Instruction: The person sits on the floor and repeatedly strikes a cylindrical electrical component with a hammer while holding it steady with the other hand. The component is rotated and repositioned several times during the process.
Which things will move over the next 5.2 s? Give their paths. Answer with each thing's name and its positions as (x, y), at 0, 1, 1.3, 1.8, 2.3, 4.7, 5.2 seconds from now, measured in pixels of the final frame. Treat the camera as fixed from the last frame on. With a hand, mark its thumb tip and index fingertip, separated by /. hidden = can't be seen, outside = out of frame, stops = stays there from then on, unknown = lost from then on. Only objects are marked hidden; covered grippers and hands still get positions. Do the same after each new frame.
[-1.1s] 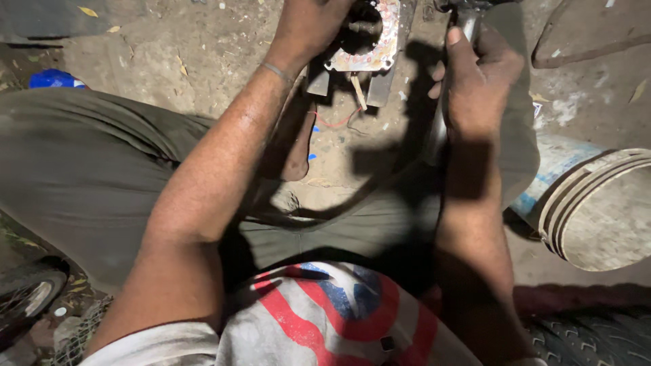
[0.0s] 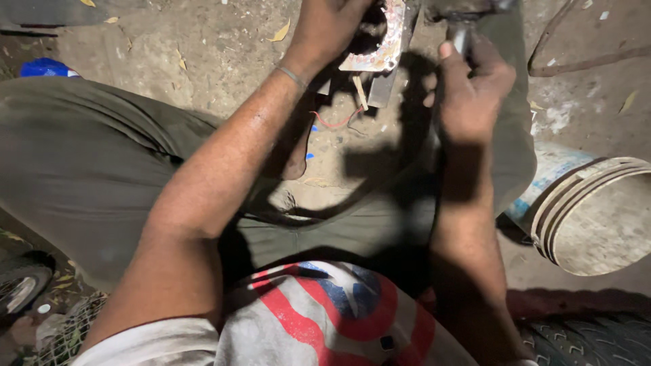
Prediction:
metal-handled hammer: (460, 39) (443, 46) (432, 47) (442, 46) (419, 45) (406, 31) (432, 30)
metal motor stator with round bore: hidden (363, 34) (357, 34) (361, 34) (359, 33) (367, 27) (371, 23)
right hand: (447, 44)/(445, 42) (418, 47)/(435, 32) (406, 50)/(429, 30) (419, 54)/(435, 44) (404, 51)/(424, 43) (396, 34)/(421, 4) (418, 39)/(433, 22)

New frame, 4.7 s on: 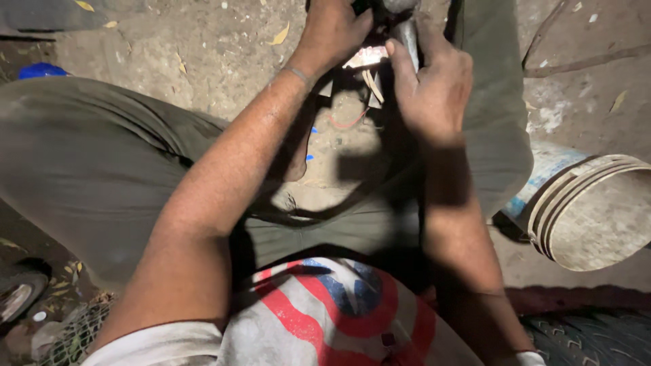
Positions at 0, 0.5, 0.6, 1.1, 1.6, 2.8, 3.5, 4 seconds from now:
metal-handled hammer: (406, 34) (430, 33) (445, 33) (476, 36) (468, 38) (442, 26) (448, 32) (433, 36)
metal motor stator with round bore: (364, 30) (369, 26) (369, 26) (362, 26) (367, 29) (372, 28) (373, 28) (360, 12)
left hand: (375, 10)/outside (383, 7)/outside outside outside outside/(361, 7) (378, 7)/(372, 6) (395, 0)/outside unknown
right hand: (396, 37)/(420, 8) (418, 42)/(431, 25) (433, 44)/(441, 33) (465, 40)/(457, 45) (458, 42)/(453, 45) (419, 31)/(436, 10) (438, 44)/(448, 33) (416, 46)/(417, 41)

